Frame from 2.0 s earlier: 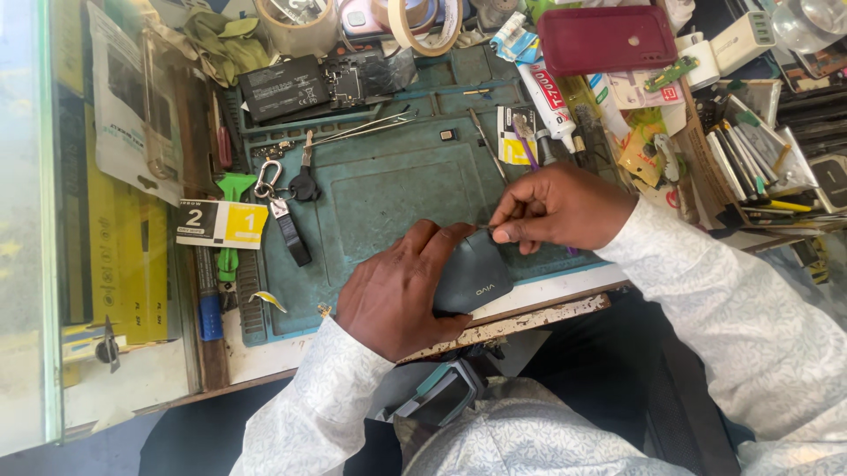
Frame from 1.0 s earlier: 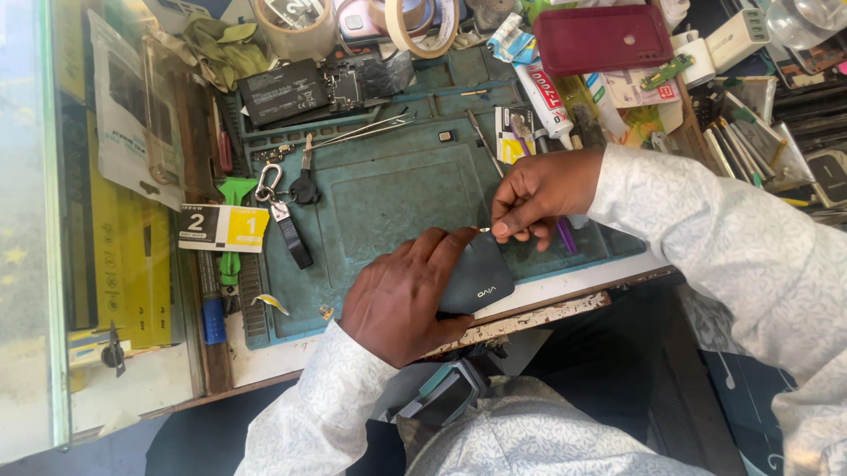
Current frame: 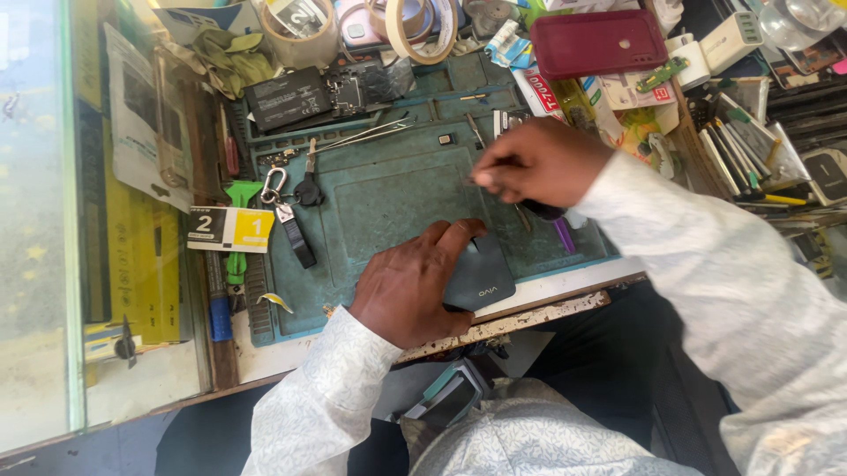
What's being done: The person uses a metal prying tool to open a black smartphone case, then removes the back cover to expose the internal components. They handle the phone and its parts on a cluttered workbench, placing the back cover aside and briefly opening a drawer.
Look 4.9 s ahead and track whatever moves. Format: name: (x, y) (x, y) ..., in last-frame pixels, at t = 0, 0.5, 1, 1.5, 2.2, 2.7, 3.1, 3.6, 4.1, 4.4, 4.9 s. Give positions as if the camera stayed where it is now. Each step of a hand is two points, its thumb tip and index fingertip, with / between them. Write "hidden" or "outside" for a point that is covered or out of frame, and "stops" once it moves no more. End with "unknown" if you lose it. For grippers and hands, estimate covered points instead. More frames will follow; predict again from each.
black smartphone body: (470, 278) (475, 295) (474, 285) (474, 273) (472, 269) (474, 271) (473, 270) (475, 273) (473, 278) stops
flat metal prying tool: (543, 209) (543, 209) (543, 209) (543, 209) (543, 225) (517, 224) (515, 220) (513, 229) (515, 249) (520, 266) (523, 286)
left hand: (461, 323)/(479, 230) (468, 322)/(452, 273) (472, 314)/(470, 251) (472, 318)/(485, 227) (467, 311)/(479, 227) (469, 314)/(478, 228) (467, 315)/(478, 227) (465, 318)/(480, 229) (465, 324)/(483, 235) stops
right hand: (480, 183)/(477, 182) (212, 279)/(189, 274) (135, 353)/(155, 329) (619, 177)/(622, 167) (545, 237)/(529, 216) (504, 227)/(503, 235) (502, 225)/(505, 233) (500, 238)/(510, 245) (506, 261)/(532, 271) (513, 277)/(537, 286) (512, 288)/(533, 311)

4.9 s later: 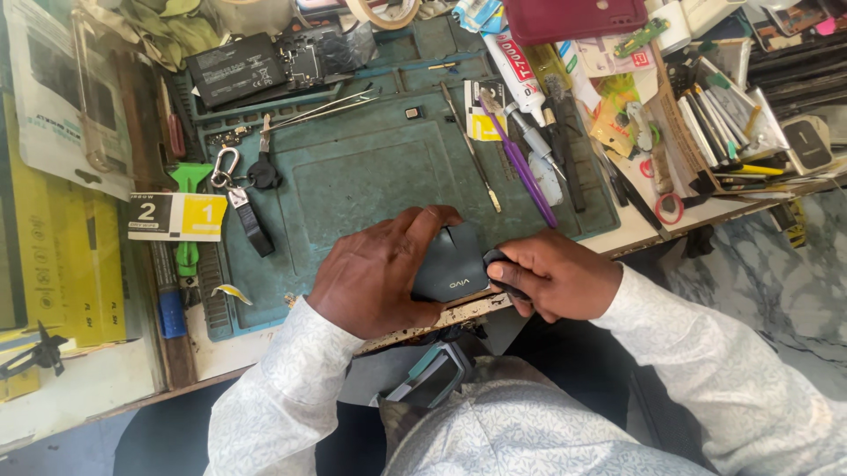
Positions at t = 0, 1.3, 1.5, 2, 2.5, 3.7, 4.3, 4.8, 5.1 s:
black smartphone body: (443, 266) (433, 268) (434, 273) (436, 275) (433, 253) (430, 265) (427, 254) (430, 245) (426, 237)
dark blue vivo back cover: (449, 266) (438, 265) (439, 271) (440, 272) (438, 252) (435, 264) (432, 254) (435, 244) (432, 236)
flat metal prying tool: (502, 267) (504, 235) (504, 242) (508, 245) (498, 255) (496, 268) (485, 274) (477, 285) (481, 265)
left hand: (435, 312)/(451, 221) (436, 313)/(439, 219) (434, 321)/(443, 226) (432, 325)/(445, 222) (438, 301)/(438, 206) (424, 311)/(442, 221) (433, 298)/(430, 206) (444, 291)/(429, 196) (440, 282)/(419, 182)
right hand: (489, 269)/(512, 293) (495, 251)/(515, 262) (494, 259)/(518, 271) (493, 264)/(508, 276) (490, 268)/(490, 287) (486, 287)/(491, 309) (468, 281)/(460, 300) (465, 275)/(454, 291) (462, 270)/(465, 269)

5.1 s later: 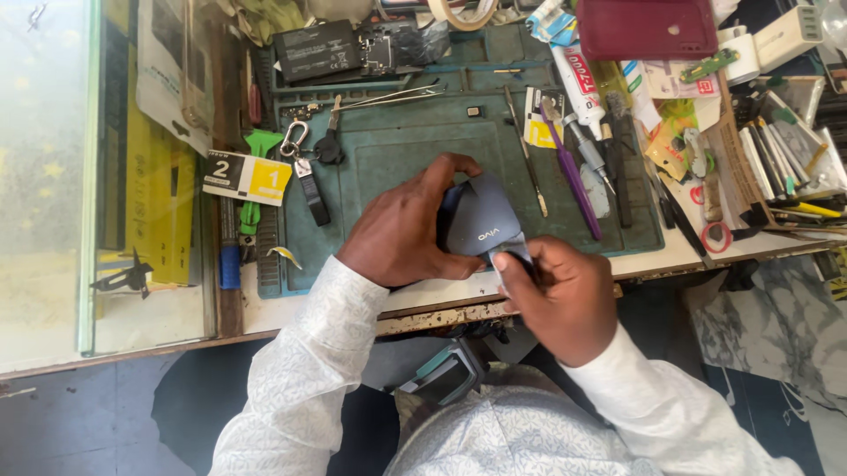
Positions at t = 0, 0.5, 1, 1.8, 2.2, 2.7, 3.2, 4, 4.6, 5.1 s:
black smartphone body: (470, 222) (467, 206) (466, 195) (457, 196) (459, 196) (482, 199) (512, 220) (498, 227) (500, 237) (507, 251)
dark blue vivo back cover: (476, 222) (472, 206) (472, 195) (462, 196) (465, 196) (487, 199) (518, 220) (503, 227) (505, 237) (512, 251)
flat metal prying tool: (516, 262) (503, 252) (535, 187) (508, 192) (510, 193) (544, 197) (574, 200) (561, 216) (556, 201) (539, 198)
left hand: (477, 268)/(471, 168) (478, 255)/(462, 155) (466, 199)/(452, 123) (462, 187)/(443, 122) (466, 186)/(446, 119) (502, 236)/(480, 136) (509, 271)/(520, 159) (484, 275)/(516, 162) (487, 286)/(529, 176) (480, 299)/(541, 184)
right hand: (500, 260)/(502, 261) (487, 255)/(499, 256) (520, 193)/(510, 206) (495, 201)/(492, 221) (496, 199)/(493, 224) (536, 193)/(546, 224) (551, 200)/(559, 208) (556, 225)/(548, 212) (549, 216)/(544, 208) (531, 214)/(529, 204)

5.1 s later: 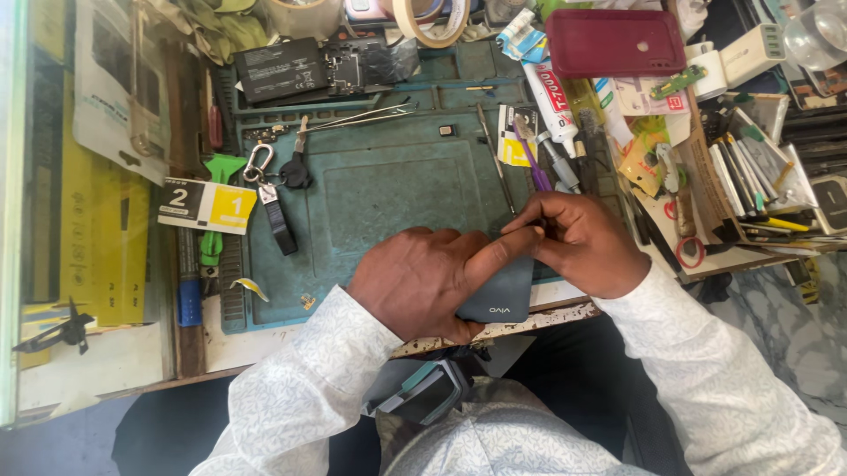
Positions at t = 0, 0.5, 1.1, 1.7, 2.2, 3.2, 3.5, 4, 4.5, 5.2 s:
black smartphone body: (492, 291) (447, 283) (449, 275) (455, 246) (449, 271) (490, 271) (503, 263) (498, 234) (506, 244) (500, 240)
dark blue vivo back cover: (498, 291) (450, 282) (451, 275) (455, 246) (446, 274) (490, 271) (503, 263) (495, 238) (504, 247) (500, 245)
flat metal prying tool: (522, 229) (505, 226) (440, 214) (497, 209) (506, 319) (523, 232) (552, 246) (575, 246) (564, 254) (533, 220)
left hand: (466, 339)/(525, 224) (407, 332)/(399, 245) (418, 327)/(405, 241) (404, 258)/(405, 164) (404, 264)/(413, 239) (519, 258)/(498, 218) (525, 273)/(522, 207) (528, 254)/(465, 169) (531, 260)/(488, 195) (537, 262)/(483, 195)
right hand: (515, 245)/(513, 235) (497, 243)/(491, 230) (435, 228)/(431, 218) (483, 214)/(488, 195) (478, 308)/(496, 295) (507, 239)/(524, 234) (532, 240)/(549, 234) (551, 248)/(568, 233) (548, 249)/(561, 234) (543, 235)/(552, 212)

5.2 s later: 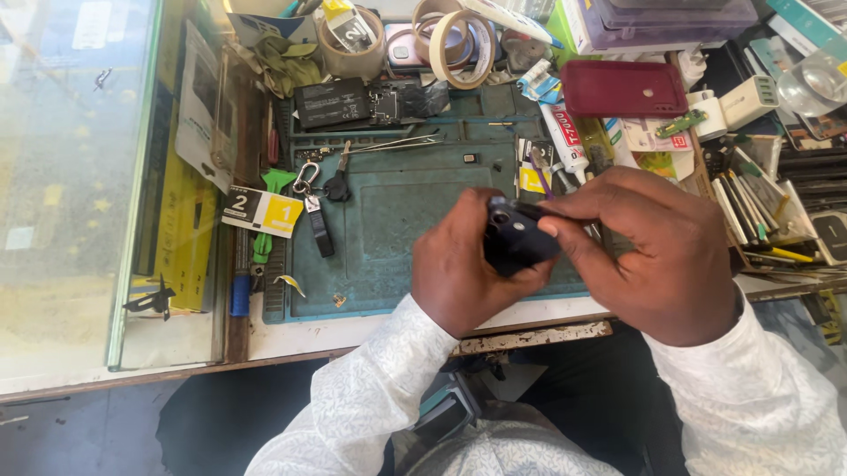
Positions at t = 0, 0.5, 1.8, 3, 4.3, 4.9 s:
black smartphone body: (516, 238) (523, 244) (547, 258) (507, 223) (454, 215) (458, 217)
dark blue vivo back cover: (516, 242) (523, 247) (547, 261) (507, 226) (414, 223) (413, 224)
flat metal prying tool: (543, 212) (540, 213) hidden (543, 184) (506, 206) (509, 207)
left hand: (549, 259)/(502, 198) (550, 260)/(508, 207) (556, 270)/(514, 236) (533, 256)/(483, 200) (406, 171)/(447, 174) (400, 173)/(442, 177)
right hand: (551, 225)/(558, 204) (542, 225)/(545, 207) (559, 243)/(542, 220) (538, 198)/(546, 185) (490, 217)/(492, 206) (497, 219)/(496, 207)

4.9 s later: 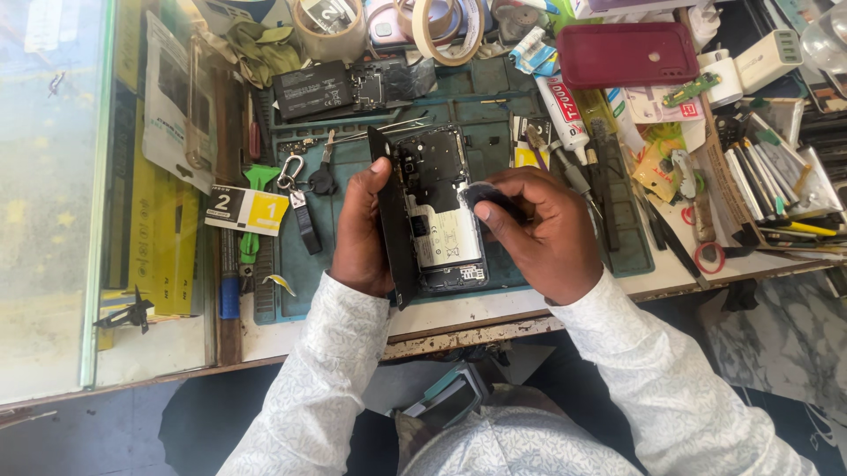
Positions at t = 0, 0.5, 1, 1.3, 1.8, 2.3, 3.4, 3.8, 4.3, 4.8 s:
black smartphone body: (441, 209) (441, 210) (445, 211) (413, 198) (417, 217) (429, 235) (414, 216) (427, 219) (426, 221) (405, 192)
dark blue vivo back cover: (393, 218) (385, 221) (380, 223) (354, 216) (357, 241) (376, 267) (375, 249) (433, 226) (435, 236) (448, 258)
flat metal prying tool: (490, 200) (494, 200) (508, 198) (545, 255) (568, 288) (600, 288) (627, 191) stops
left hand: (376, 165)/(423, 166) (355, 165)/(401, 159) (339, 164)/(387, 155) (311, 156)/(354, 142) (317, 189)/(361, 163) (340, 223)/(394, 191) (343, 214)/(396, 195) (330, 217)/(393, 169) (345, 185)/(411, 140) (345, 196)/(408, 148)
right hand: (481, 210)/(481, 197) (486, 211)/(486, 196) (508, 200)/(504, 190) (554, 251)/(544, 241) (563, 290)/(558, 284) (590, 290)/(584, 282) (406, 291)/(424, 241) (426, 234)/(446, 221) (428, 224)/(430, 209) (445, 246)/(440, 223)

